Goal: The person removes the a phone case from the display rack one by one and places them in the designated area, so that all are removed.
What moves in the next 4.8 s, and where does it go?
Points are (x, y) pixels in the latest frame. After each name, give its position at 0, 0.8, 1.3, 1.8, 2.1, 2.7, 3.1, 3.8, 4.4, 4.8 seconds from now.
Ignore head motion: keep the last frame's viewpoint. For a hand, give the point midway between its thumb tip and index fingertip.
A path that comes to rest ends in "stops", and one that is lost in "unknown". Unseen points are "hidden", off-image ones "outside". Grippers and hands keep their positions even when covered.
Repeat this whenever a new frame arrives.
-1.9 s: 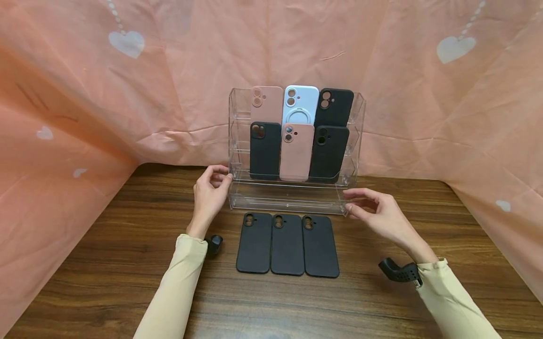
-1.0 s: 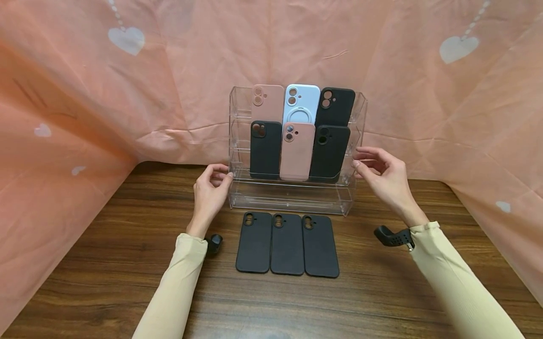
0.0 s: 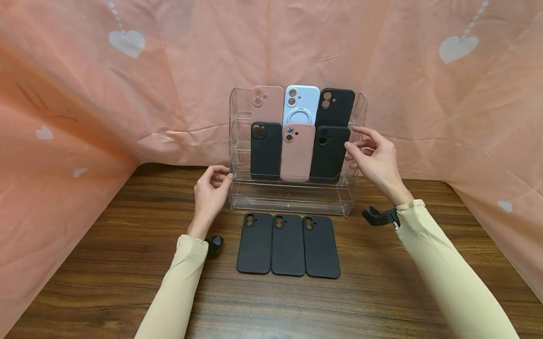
black phone case: (329, 154) (330, 156) (330, 159) (328, 158) (332, 154) (339, 161) (345, 175) (351, 202) (360, 224) (364, 237)
right hand: (353, 135) (351, 140) (353, 148) (350, 150) (354, 147) (366, 154) (374, 165) (379, 189) (387, 206) (388, 217)

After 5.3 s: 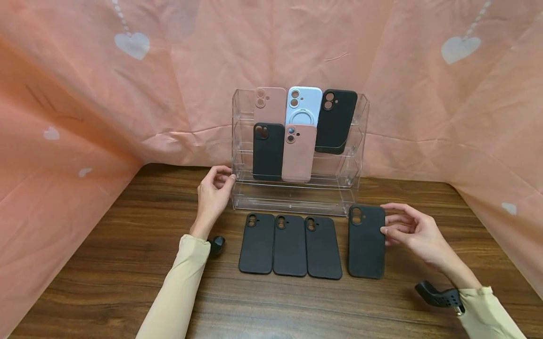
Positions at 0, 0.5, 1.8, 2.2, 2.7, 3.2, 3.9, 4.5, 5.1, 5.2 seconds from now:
black phone case: (367, 242) (363, 246) (357, 250) stops
right hand: (386, 220) (379, 222) (367, 231) (367, 229) (370, 223) (372, 209) (371, 189) (364, 171) (354, 161) (352, 159)

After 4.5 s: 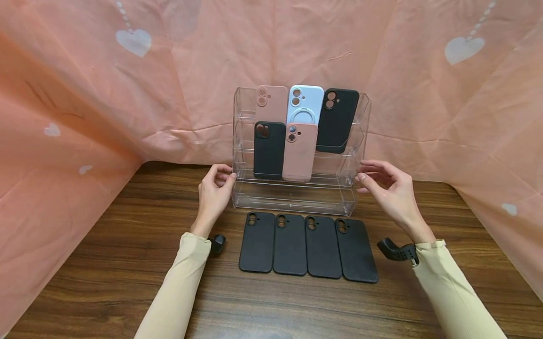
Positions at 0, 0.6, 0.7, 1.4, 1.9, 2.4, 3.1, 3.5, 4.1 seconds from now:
right hand: (365, 171) (355, 160) (353, 159) (339, 151) (330, 148) (324, 145) stops

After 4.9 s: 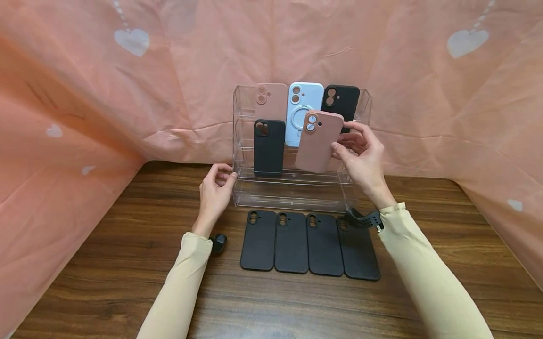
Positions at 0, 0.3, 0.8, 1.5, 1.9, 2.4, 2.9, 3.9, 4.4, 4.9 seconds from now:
pink phone case: (319, 142) (325, 146) (335, 158) (355, 177) (367, 186) (377, 199) (388, 212) (397, 236) (397, 246) (394, 250)
right hand: (343, 135) (349, 140) (361, 150) (380, 170) (393, 180) (404, 191) (414, 202) (420, 223) (415, 230) (407, 231)

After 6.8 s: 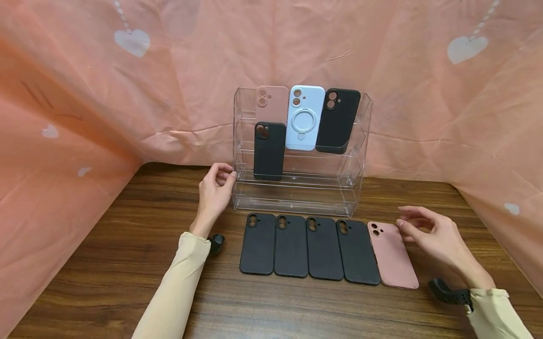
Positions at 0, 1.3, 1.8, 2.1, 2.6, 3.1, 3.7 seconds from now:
right hand: (403, 216) (378, 179) (364, 167) (356, 160) (339, 151) (322, 144) (307, 139)

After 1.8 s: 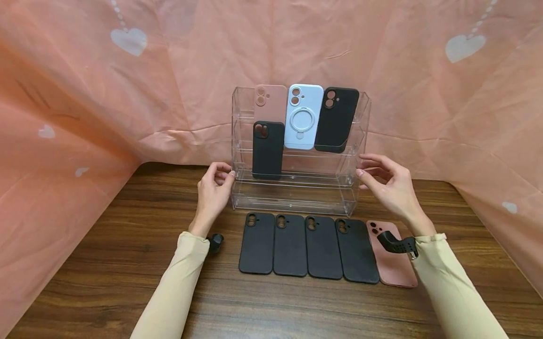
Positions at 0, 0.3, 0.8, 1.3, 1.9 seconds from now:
right hand: (362, 166) (354, 159) (338, 150) (321, 143) (305, 138)

